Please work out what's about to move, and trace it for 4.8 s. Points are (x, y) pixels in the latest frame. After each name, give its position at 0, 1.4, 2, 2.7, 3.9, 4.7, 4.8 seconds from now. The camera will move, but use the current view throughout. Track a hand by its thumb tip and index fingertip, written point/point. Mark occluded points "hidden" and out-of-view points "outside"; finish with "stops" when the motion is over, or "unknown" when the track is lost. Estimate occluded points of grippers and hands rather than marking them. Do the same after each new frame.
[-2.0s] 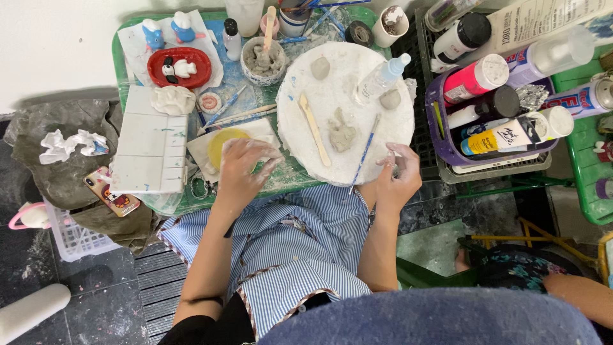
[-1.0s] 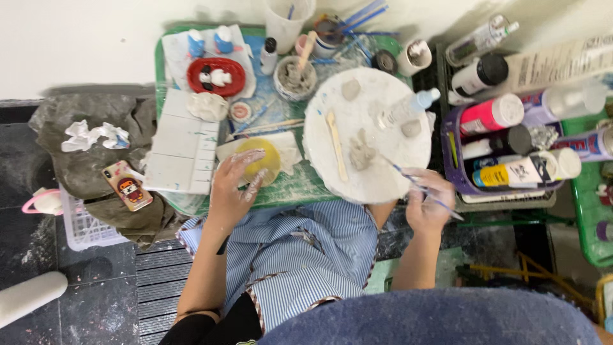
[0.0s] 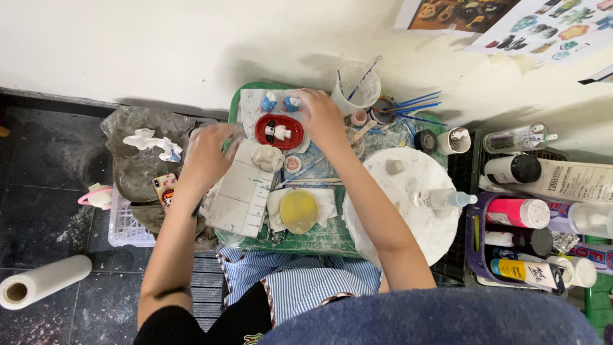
blue mouse figurine with pink ears: (291, 103) (308, 98) (309, 96) (312, 94) (321, 81) (320, 95) (326, 102)
left hand: (239, 139)/(239, 131) (282, 107)/(281, 84) (293, 109)/(295, 96) (294, 107)/(294, 103) (309, 113)/(307, 93) (293, 115)/(305, 94) (303, 111)/(307, 91)
right hand: (304, 107)/(294, 93) (302, 97)/(310, 84) (308, 84)/(313, 76) (314, 83)/(320, 73) (328, 74)/(329, 65) (336, 88)/(324, 83) (343, 96)/(330, 90)

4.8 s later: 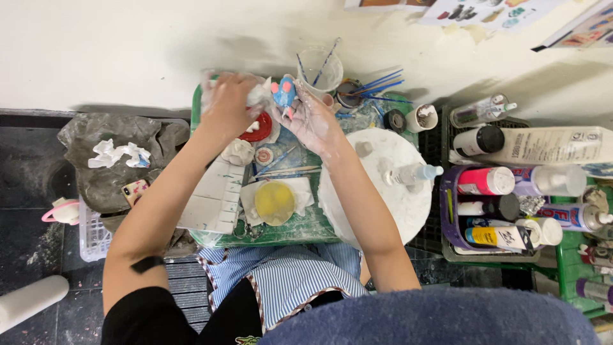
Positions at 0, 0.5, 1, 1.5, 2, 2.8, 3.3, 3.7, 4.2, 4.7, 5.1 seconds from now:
blue mouse figurine with pink ears: (284, 94) (307, 139) (304, 174) (305, 182) (310, 182) (309, 188) (311, 189) stops
left hand: (263, 107)/(262, 85) (290, 168)/(295, 153) (297, 217)/(295, 211) (301, 202)/(297, 194) (300, 208)/(290, 199) (291, 202)/(287, 197) (303, 221)/(293, 214) (301, 207)/(299, 199) stops
right hand: (301, 85)/(286, 80) (325, 141)/(315, 134) (320, 174)/(310, 163) (321, 181)/(313, 171) (327, 181)/(319, 172) (325, 188)/(321, 177) (328, 187)/(319, 175) (328, 190)/(320, 179) (326, 194)/(324, 180) stops

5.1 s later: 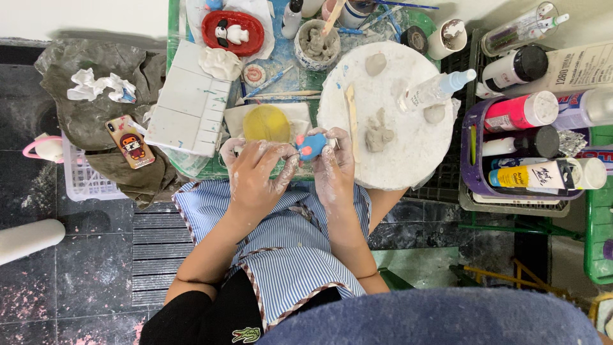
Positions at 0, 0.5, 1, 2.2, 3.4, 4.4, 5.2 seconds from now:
left hand: (294, 162)/(289, 153) (293, 171)/(290, 168) (295, 161)/(287, 152) (306, 209)/(297, 202) (306, 165)/(297, 152) (296, 174)/(293, 173) (312, 167)/(303, 159)
right hand: (326, 149)/(327, 136) (330, 143)/(328, 129) (328, 149)/(326, 135) (339, 142)/(326, 126) (337, 150)/(334, 135) (339, 150)/(338, 136) (341, 144)/(332, 126)

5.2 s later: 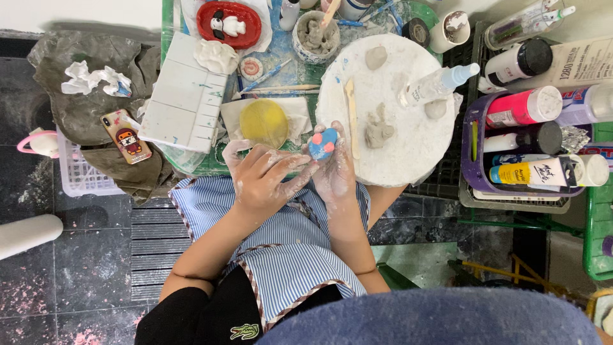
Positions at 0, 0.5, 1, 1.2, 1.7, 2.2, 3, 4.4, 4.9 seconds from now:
left hand: (312, 166)/(304, 157) (308, 164)/(302, 155) (299, 160)/(291, 154) (307, 165)/(301, 153) (305, 164)/(293, 150) (305, 162)/(297, 156) (304, 167)/(295, 156) (304, 164)/(297, 152) (301, 157)/(293, 152)
right hand: (341, 142)/(333, 123) (340, 152)/(343, 136) (340, 152)/(341, 136) (339, 152)/(342, 136) (334, 153)/(340, 138) (344, 144)/(343, 129) (335, 154)/(339, 138) (338, 148)/(339, 134) (333, 152)/(337, 138)

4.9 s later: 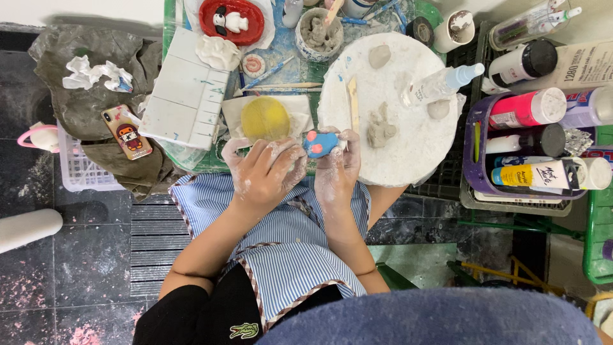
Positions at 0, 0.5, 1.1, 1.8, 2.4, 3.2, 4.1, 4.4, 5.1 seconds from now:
blue mouse figurine with pink ears: (320, 145) (321, 144) (319, 144) (317, 144) (316, 143) (311, 148) (298, 160) (272, 180) (255, 165)
left hand: (303, 155)/(296, 150) (290, 156)/(282, 147) (302, 163)/(299, 150) (299, 160)/(288, 148) (300, 152)/(295, 143) (319, 166)/(295, 132) (302, 189)/(297, 148) (277, 195)/(277, 160) (265, 177)/(251, 155)
right hand: (336, 151)/(340, 137) (341, 146)/(341, 132) (337, 146)/(338, 132) (337, 145)/(335, 130) (333, 145)/(331, 129) (331, 142)/(318, 127) (317, 146)/(299, 139) (282, 159)/(265, 158) (265, 75)/(268, 71)

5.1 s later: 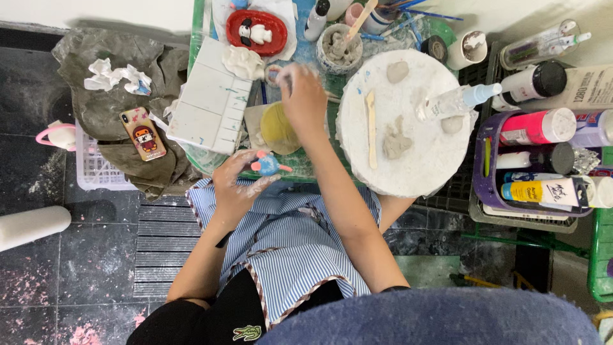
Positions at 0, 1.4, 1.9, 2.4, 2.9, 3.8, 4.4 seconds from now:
blue mouse figurine with pink ears: (267, 165) (299, 159) (284, 155) (290, 167) (291, 170) (293, 171) (296, 177)
white-handled brush with blue stains: hidden (311, 109) (283, 107) stops
left hand: (276, 177)/(264, 154) (302, 174)/(303, 149) (291, 165)/(283, 137) (298, 179)/(285, 154) (302, 179)/(291, 154) (303, 183)/(294, 157) (299, 190)/(299, 163)
right hand: (281, 79)/(284, 76) (348, 56)/(353, 45) (351, 129)/(380, 97) (315, 176)/(321, 168) stops

